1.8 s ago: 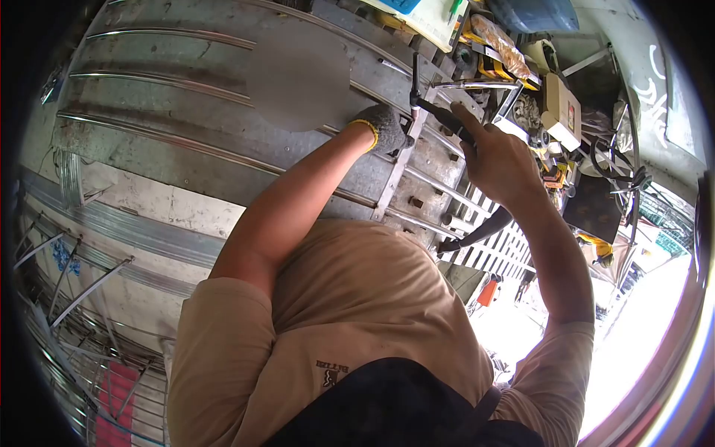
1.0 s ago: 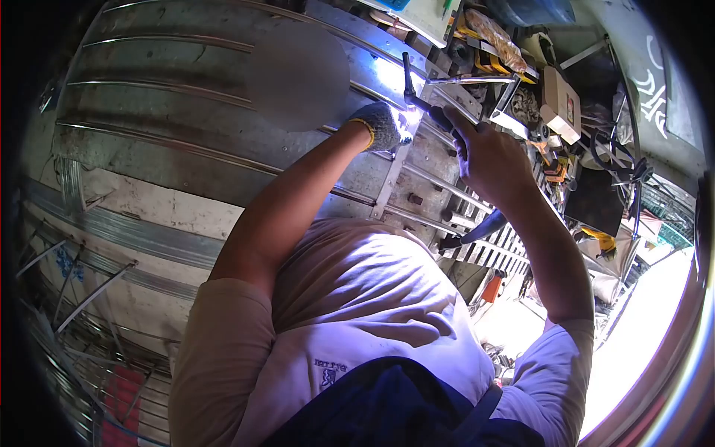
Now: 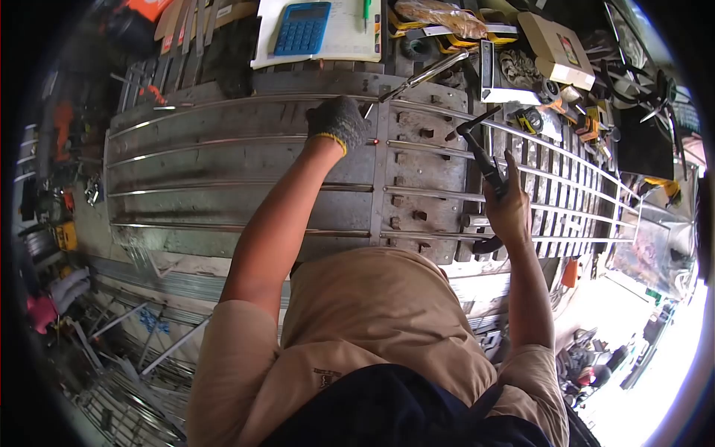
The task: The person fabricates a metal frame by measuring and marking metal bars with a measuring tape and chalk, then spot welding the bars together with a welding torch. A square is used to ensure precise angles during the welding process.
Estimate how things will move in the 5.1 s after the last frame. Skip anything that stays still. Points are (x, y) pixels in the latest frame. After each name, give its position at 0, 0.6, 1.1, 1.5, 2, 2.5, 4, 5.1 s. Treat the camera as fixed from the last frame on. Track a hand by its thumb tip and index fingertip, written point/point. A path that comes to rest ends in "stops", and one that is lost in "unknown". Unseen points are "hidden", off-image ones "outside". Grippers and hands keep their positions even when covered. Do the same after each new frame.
black TIG welding torch: (483, 159) (483, 161) (481, 168) (481, 168) (481, 168) (481, 168) (468, 110) (433, 119)
metal locking pliers: (427, 74) (427, 74) (427, 74) (413, 81) (417, 87) (453, 80) (450, 88) (450, 88)
short metal spacer piece: (366, 111) (363, 113) (356, 108) (346, 111) (356, 109) (368, 111) hidden hidden
left hand: (363, 123)/(350, 117) (369, 124)/(355, 123) (358, 118)/(346, 112) (355, 121)/(343, 116) (364, 119)/(352, 116) (378, 126)/(359, 120) (380, 109)/(354, 95) (396, 117)/(366, 89)
right hand: (487, 185)/(509, 153) (488, 182)/(502, 162) (492, 175)/(507, 171) (441, 65)/(435, 56) (442, 65)/(442, 62) (471, 87)/(482, 77) (482, 140)/(495, 99) (443, 143)/(456, 108)

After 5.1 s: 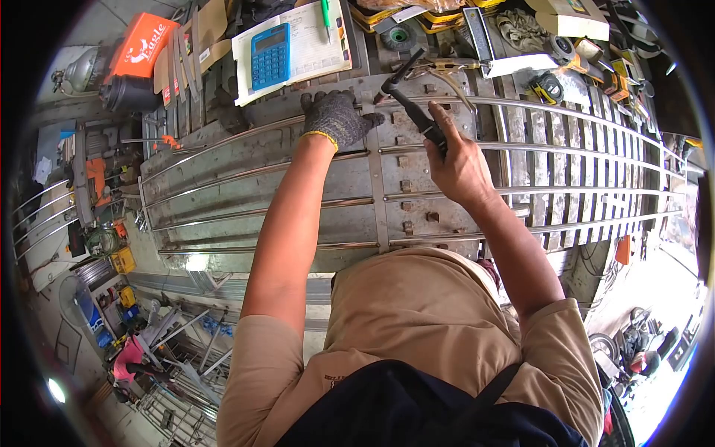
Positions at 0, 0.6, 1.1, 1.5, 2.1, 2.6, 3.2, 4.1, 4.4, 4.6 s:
black TIG welding torch: (419, 117) (415, 122) (442, 119) (486, 14) (332, 100) (332, 104) (340, 108) (520, 272) (517, 330) (524, 351)
short metal spacer piece: hidden hidden hidden hidden (351, 128) (351, 129) (359, 132) (369, 136) (353, 139) hidden
left hand: (382, 122)/(349, 99) (380, 118)/(347, 99) (363, 109)/(338, 96) (349, 121)/(344, 124) (353, 131)/(341, 134) (355, 131)/(338, 131) (356, 131)/(335, 129) (364, 133)/(370, 125) (348, 137)/(350, 132) (316, 147)/(314, 141)
right hand: (429, 144)/(435, 101) (429, 157)/(428, 115) (449, 147)/(481, 102) (535, 65)/outside (355, 109)/(333, 83) (359, 112)/(336, 88) (369, 125)/(345, 98) (515, 298)/(563, 276) (502, 348)/(549, 342) (508, 369)/(550, 366)

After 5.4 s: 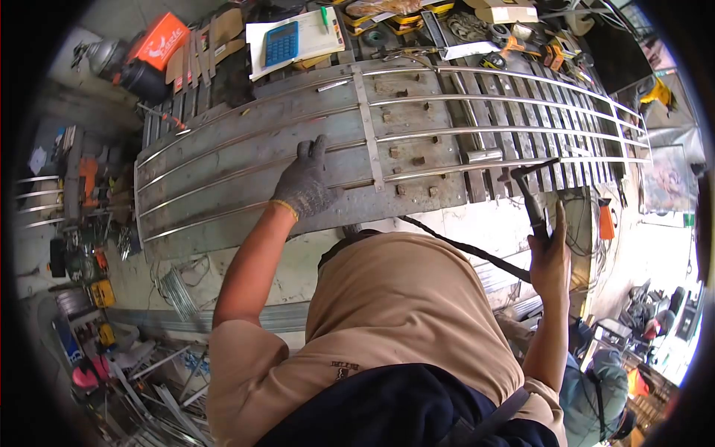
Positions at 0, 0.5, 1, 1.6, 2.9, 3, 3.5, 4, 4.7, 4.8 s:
black TIG welding torch: (534, 210) (505, 268) (501, 280) (465, 262) (447, 316) (444, 310) (448, 252) (439, 267) (454, 251) (427, 226)
left hand: (328, 179)/(320, 137) (316, 188)/(314, 143) (319, 182)/(313, 146) (336, 298)/(327, 295) (287, 218)/(270, 180) (293, 198)/(275, 150) (291, 158)/(295, 112) (296, 161)/(295, 108) (310, 159)/(290, 111) (314, 181)/(298, 144)
right hand: (535, 238)/(564, 203) (504, 286)/(527, 259) (498, 294)/(519, 272) (467, 270)/(472, 247) (450, 332)/(453, 329) (449, 328)/(452, 324) (445, 278)/(454, 276) (435, 290)/(444, 288) (450, 270)/(465, 265) (422, 250)/(441, 237)

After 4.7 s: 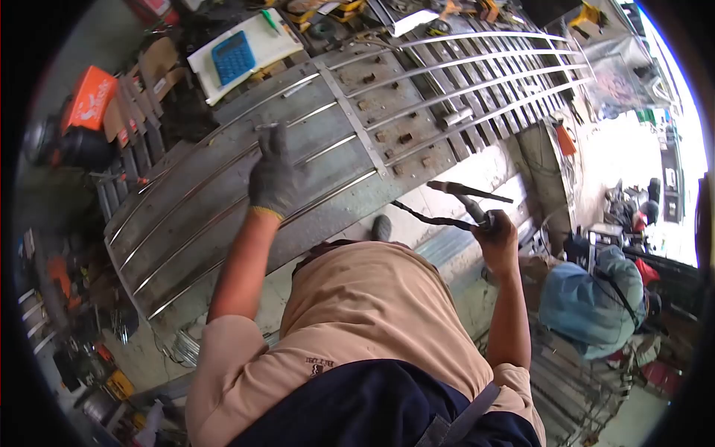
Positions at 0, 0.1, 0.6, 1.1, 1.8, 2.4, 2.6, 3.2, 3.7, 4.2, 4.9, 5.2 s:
black TIG welding torch: (474, 209) (450, 195) (300, 260) (165, 332) (183, 209) (188, 221) (188, 231) stops
short metal spacer piece: (266, 126) (269, 130) (269, 130) (269, 130) (315, 156) (367, 188) (419, 179) (480, 175) (476, 172) (478, 157) (489, 104) (465, 34)
short metal spacer piece: hidden hidden hidden hidden hidden hidden hidden hidden (315, 204) (276, 156) stops
left hand: (310, 167)/(277, 124) (333, 187)/(308, 155) (352, 263)/(342, 259) (208, 339)/(187, 329) (196, 230)/(196, 229) (211, 242)/(185, 252) (203, 248)/(178, 269) (362, 218)/(359, 213) (324, 204)/(311, 201) (277, 153)/(272, 144) (296, 132)/(281, 120) (376, 140)/(343, 104)
right hand: (476, 227)/(486, 218) (453, 217)/(464, 201) (412, 262)/(381, 244) (311, 130)/(302, 130) (265, 117)/(266, 117) (386, 185)/(382, 181) (438, 179)/(430, 172) (490, 176)/(485, 171) (487, 172)/(483, 167) (490, 161)/(487, 155) (496, 110)/(490, 104) (466, 38)/(463, 34)

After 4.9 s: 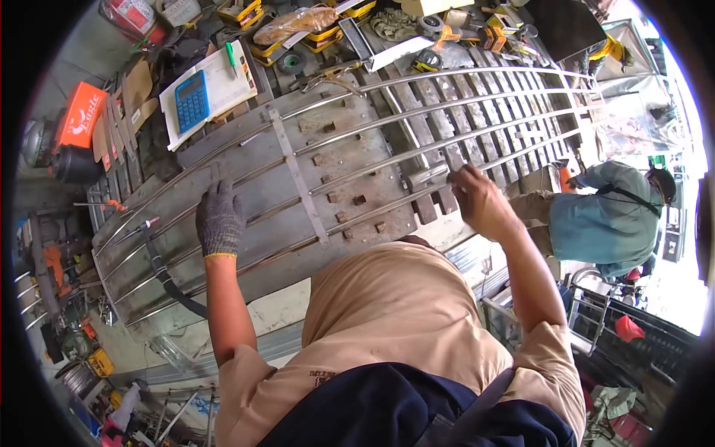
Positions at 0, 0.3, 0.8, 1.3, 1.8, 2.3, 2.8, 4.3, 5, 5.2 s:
short metal spacer piece: (451, 182) (449, 77) hidden hidden hidden hidden hidden hidden hidden hidden
yellow and black tape measure: (428, 60) (428, 60) (419, 58) (495, 159) (496, 238) (539, 198) (525, 166) (508, 172) stops
left hand: (238, 197)/(227, 182) (303, 225)/(261, 193) (423, 269)/(397, 265) (470, 230)/(463, 222) (485, 247)/(474, 242) (294, 268)/(297, 265) (351, 225)/(357, 236) (342, 222)/(351, 234) stops
right hand: (460, 190)/(454, 180) (450, 81)/(448, 75) (423, 72)/(415, 49) (501, 177)/(474, 157) (500, 256)/(488, 228) (528, 185)/(524, 179) (516, 152)/(513, 149) stops

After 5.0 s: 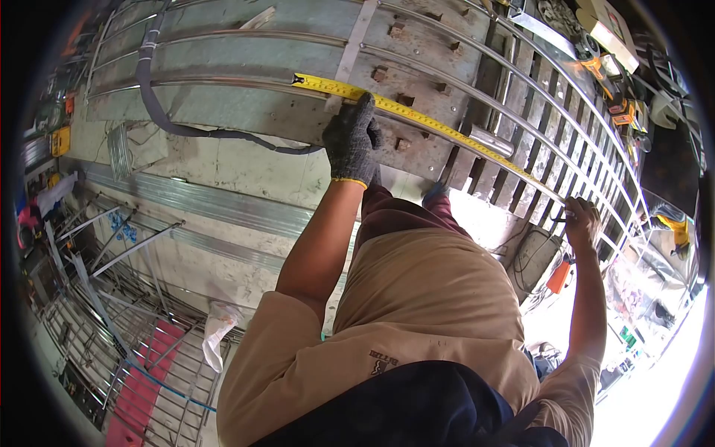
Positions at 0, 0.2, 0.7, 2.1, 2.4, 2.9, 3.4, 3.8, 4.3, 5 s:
yellow and black tape measure: (572, 209) (574, 209) (573, 211) (571, 212) (566, 214) (575, 209) (572, 209) (574, 202) (574, 196) (594, 213)
right hand: (571, 208)/(570, 199) (572, 209)/(570, 199) (571, 207)/(570, 200) (568, 208)/(570, 202) (563, 213)/(569, 202) (576, 211)/(578, 202) (573, 212)/(574, 207) (574, 209)/(575, 204) (572, 210)/(574, 202) (586, 223)/(587, 220)

